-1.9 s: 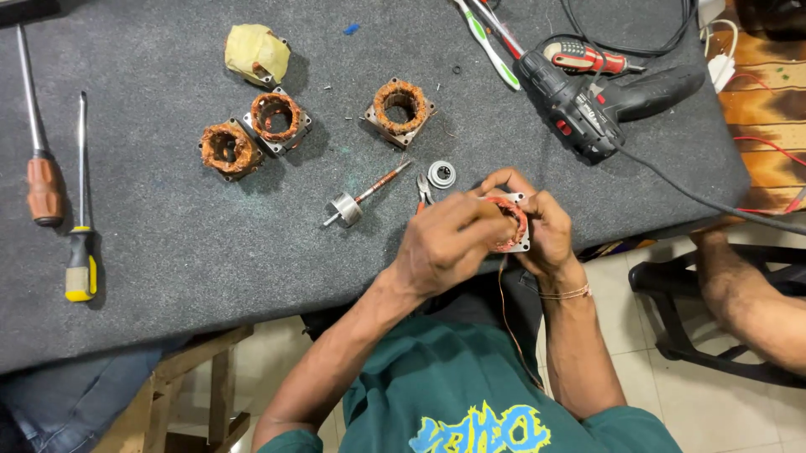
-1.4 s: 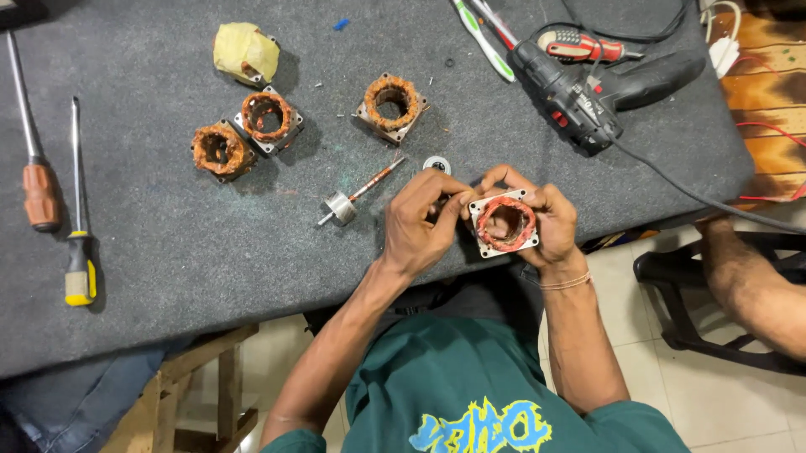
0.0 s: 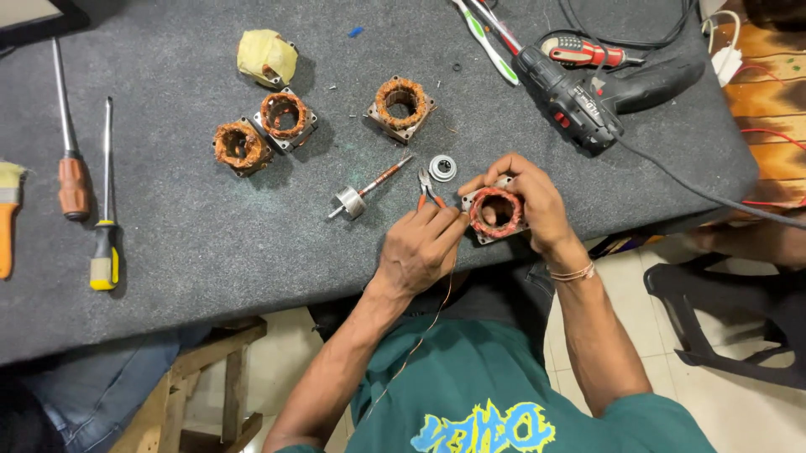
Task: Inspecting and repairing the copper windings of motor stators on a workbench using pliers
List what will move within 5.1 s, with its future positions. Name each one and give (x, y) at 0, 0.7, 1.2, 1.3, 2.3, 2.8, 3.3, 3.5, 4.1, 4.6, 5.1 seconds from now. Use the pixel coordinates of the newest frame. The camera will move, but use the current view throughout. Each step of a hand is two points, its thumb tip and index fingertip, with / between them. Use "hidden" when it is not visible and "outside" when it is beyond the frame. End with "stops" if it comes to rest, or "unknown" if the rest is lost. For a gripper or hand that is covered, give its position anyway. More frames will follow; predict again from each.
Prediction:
silver stator with red windings: (495, 213) (514, 200) (514, 200) (514, 200) (506, 222) (496, 227) (500, 227) (498, 225) (501, 218) stops
left hand: (459, 223)/(468, 218) (490, 228)/(488, 228) (489, 226)/(489, 226) (490, 224)/(490, 225) (492, 238)/(494, 233) (474, 234)/(487, 240) (485, 243)/(493, 236) (491, 237)/(494, 211) (495, 185)/(491, 190) (484, 188)/(477, 189) (475, 209)/(470, 215)
right hand: (506, 185)/(490, 182) (541, 239)/(550, 223) (553, 245)/(540, 247) (570, 236)/(557, 232) (553, 229)/(542, 227) (537, 201)/(530, 205) (497, 179)/(500, 172) (474, 174)/(473, 166) (474, 164)/(475, 158) (495, 214)/(498, 158) (503, 197)/(501, 184)

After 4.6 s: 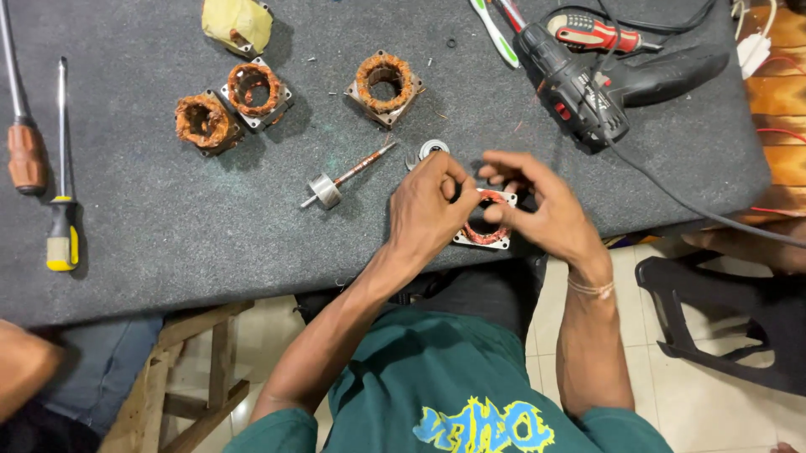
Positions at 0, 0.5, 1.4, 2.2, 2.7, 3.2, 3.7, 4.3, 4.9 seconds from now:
left hand: (469, 187)/(461, 187) (458, 208)/(451, 216) (486, 256)/(474, 256) (485, 259)/(483, 254) (492, 255)/(488, 250) (500, 246)/(493, 246) (520, 233)/(506, 211) (493, 247)/(491, 240) (508, 248)/(502, 240)
right hand: (479, 216)/(487, 154) (490, 197)/(488, 182) (491, 192)/(492, 177) (484, 265)/(493, 242) (482, 273)/(493, 250) (534, 229)/(534, 229) (543, 210)/(546, 205) (523, 229)/(530, 221) (531, 230)/(536, 222)

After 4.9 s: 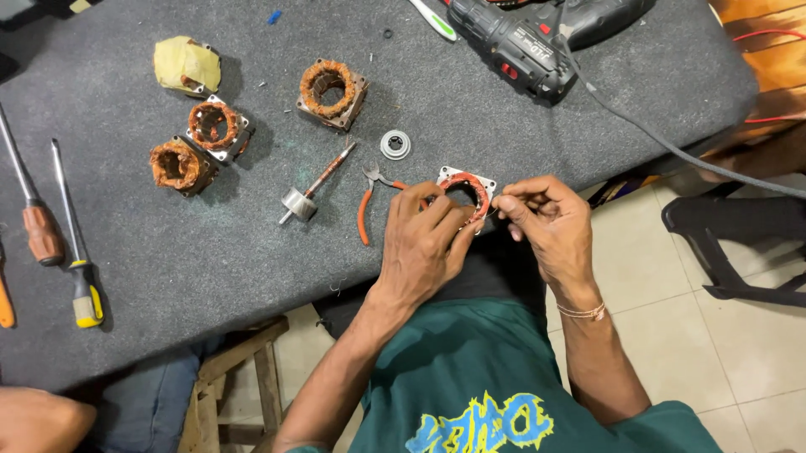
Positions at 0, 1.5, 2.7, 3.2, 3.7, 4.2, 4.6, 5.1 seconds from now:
left hand: (480, 221)/(473, 214) (467, 226)/(466, 218) stops
right hand: (502, 197)/(508, 188) (486, 220)/(487, 201) (480, 229)/(482, 236) (498, 222)/(493, 223) (495, 219)/(493, 213) (499, 214)/(502, 208) (530, 208)/(545, 200) (486, 222)/(489, 222)

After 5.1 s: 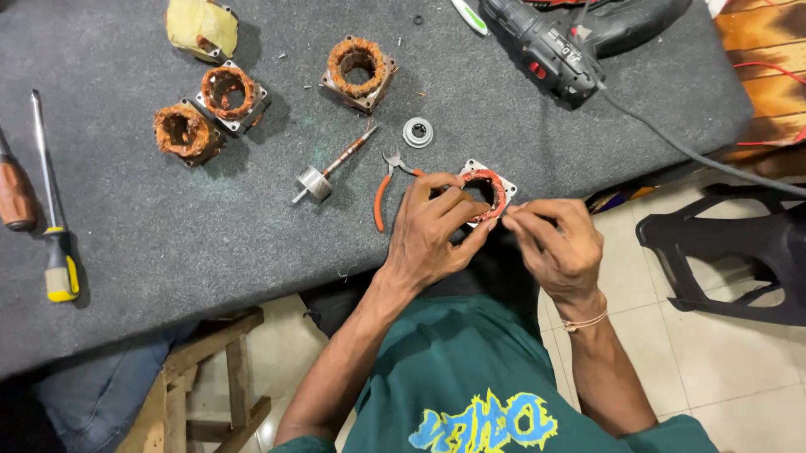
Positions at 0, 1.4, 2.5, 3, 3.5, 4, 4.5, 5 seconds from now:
right hand: (508, 215)/(511, 215) (529, 219)/(507, 230) (534, 221)/(507, 223) (501, 221)/(503, 214) (512, 222)/(503, 228) (499, 236)/(519, 209) (510, 225)/(505, 230) (533, 224)/(515, 220)

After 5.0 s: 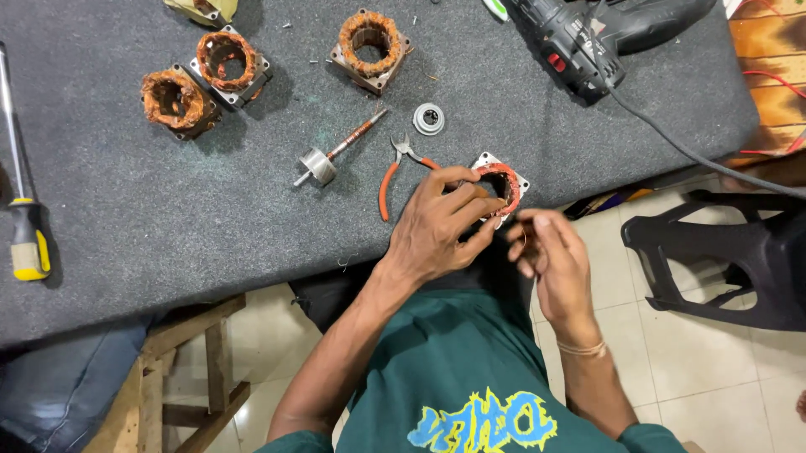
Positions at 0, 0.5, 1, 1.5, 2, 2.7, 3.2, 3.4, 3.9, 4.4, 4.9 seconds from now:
silver stator with red windings: (495, 189) (494, 187) (493, 188) (493, 190) (485, 187) (459, 206) (360, 209) (261, 153) (261, 128) stops
brown stator with copper windings: (370, 49) (370, 49) (370, 49) (370, 49) (370, 49) (370, 49) (370, 49) (370, 49) (370, 49) (370, 49) (374, 26)
left hand: (499, 216)/(502, 206) (499, 215)/(502, 205) (499, 214)/(501, 205) (512, 234)/(508, 195) (497, 225)/(491, 199) (456, 198)/(448, 205) (379, 219)/(338, 223) (279, 157)/(237, 170) (295, 144)/(259, 138) (401, 88)/(342, 3) (374, 38)/outside
right hand: (540, 219)/(520, 215) (511, 216)/(510, 214) (530, 209)/(507, 218) (557, 204)/(537, 199) (535, 205)/(522, 202) (528, 200)/(516, 196) (517, 153)/(506, 149) (495, 155)/(487, 154) (495, 159)/(484, 157) (488, 158)/(482, 157) (494, 106)/(480, 104)

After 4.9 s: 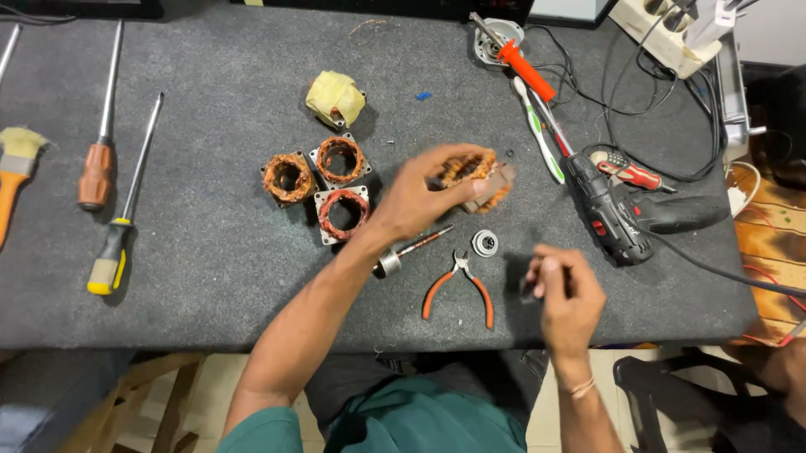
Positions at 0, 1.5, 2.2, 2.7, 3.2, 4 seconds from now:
brown stator with copper windings: (479, 181) (463, 166) (480, 162) (484, 169) (485, 171) (483, 178)
left hand: (480, 193)/(478, 152) (446, 154)/(466, 153) (466, 172)/(469, 157) (470, 184)/(457, 168) (469, 184)/(457, 171) (460, 181)/(456, 182)
right hand: (551, 257)/(538, 251) (482, 149)/(447, 133) (505, 127)/(457, 132) (503, 131)/(457, 136) (503, 134)/(458, 141) (498, 141)/(462, 146)

